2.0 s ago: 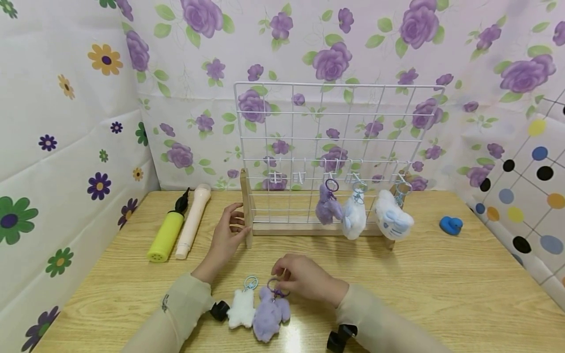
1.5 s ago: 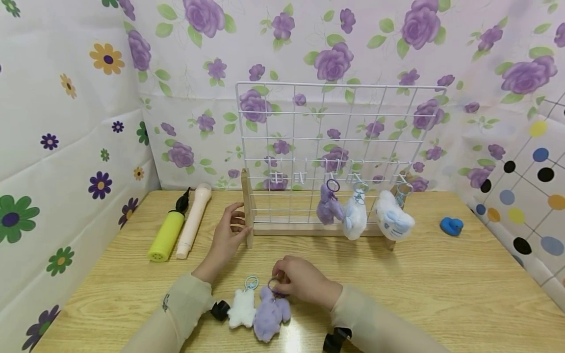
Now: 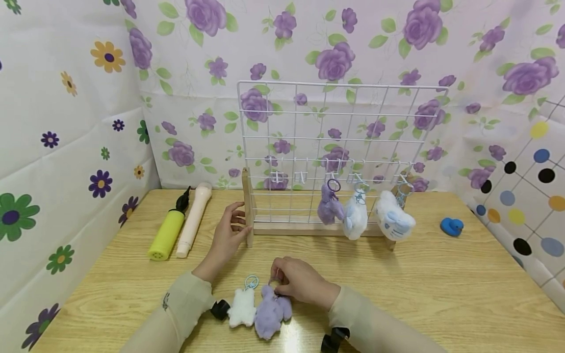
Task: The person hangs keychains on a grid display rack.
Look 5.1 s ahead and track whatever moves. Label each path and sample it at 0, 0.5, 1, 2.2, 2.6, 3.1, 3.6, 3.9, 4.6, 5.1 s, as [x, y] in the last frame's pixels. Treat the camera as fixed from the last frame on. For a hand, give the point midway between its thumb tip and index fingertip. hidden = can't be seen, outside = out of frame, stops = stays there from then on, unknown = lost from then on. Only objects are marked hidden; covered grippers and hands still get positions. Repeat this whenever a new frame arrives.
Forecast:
purple plush keychain: [271, 313] [271, 313] [271, 313] [286, 285] [292, 265] [299, 240] [299, 219] [303, 210] stops
right hand: [271, 282] [272, 280] [275, 279] [285, 259] [293, 237] [299, 213] [302, 192] [304, 184] stops

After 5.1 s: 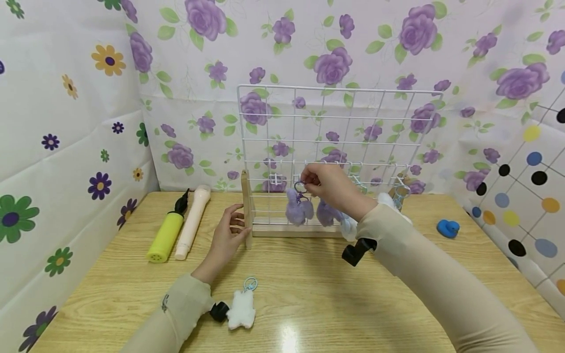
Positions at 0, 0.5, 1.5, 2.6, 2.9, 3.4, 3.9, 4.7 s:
right hand: [300, 186] [301, 179] [286, 203] [260, 255] [257, 262] [253, 272] [250, 278] [249, 281]

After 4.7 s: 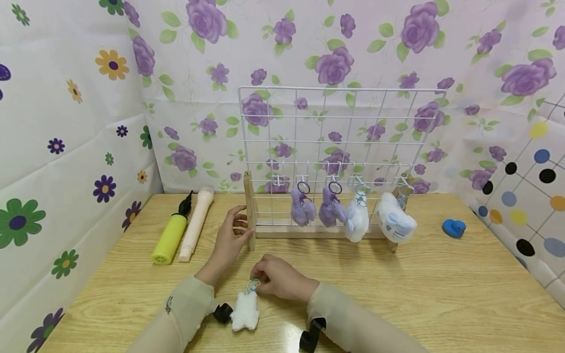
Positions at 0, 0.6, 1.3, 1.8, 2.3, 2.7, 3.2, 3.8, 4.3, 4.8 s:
small white plush keychain: [245, 310] [246, 310] [250, 310] [262, 302] [284, 283] [286, 271] [286, 257] [291, 231] [285, 219] [282, 211]
right hand: [252, 282] [257, 281] [266, 277] [272, 271] [279, 260] [283, 247] [282, 230] [285, 205] [282, 191] [278, 184]

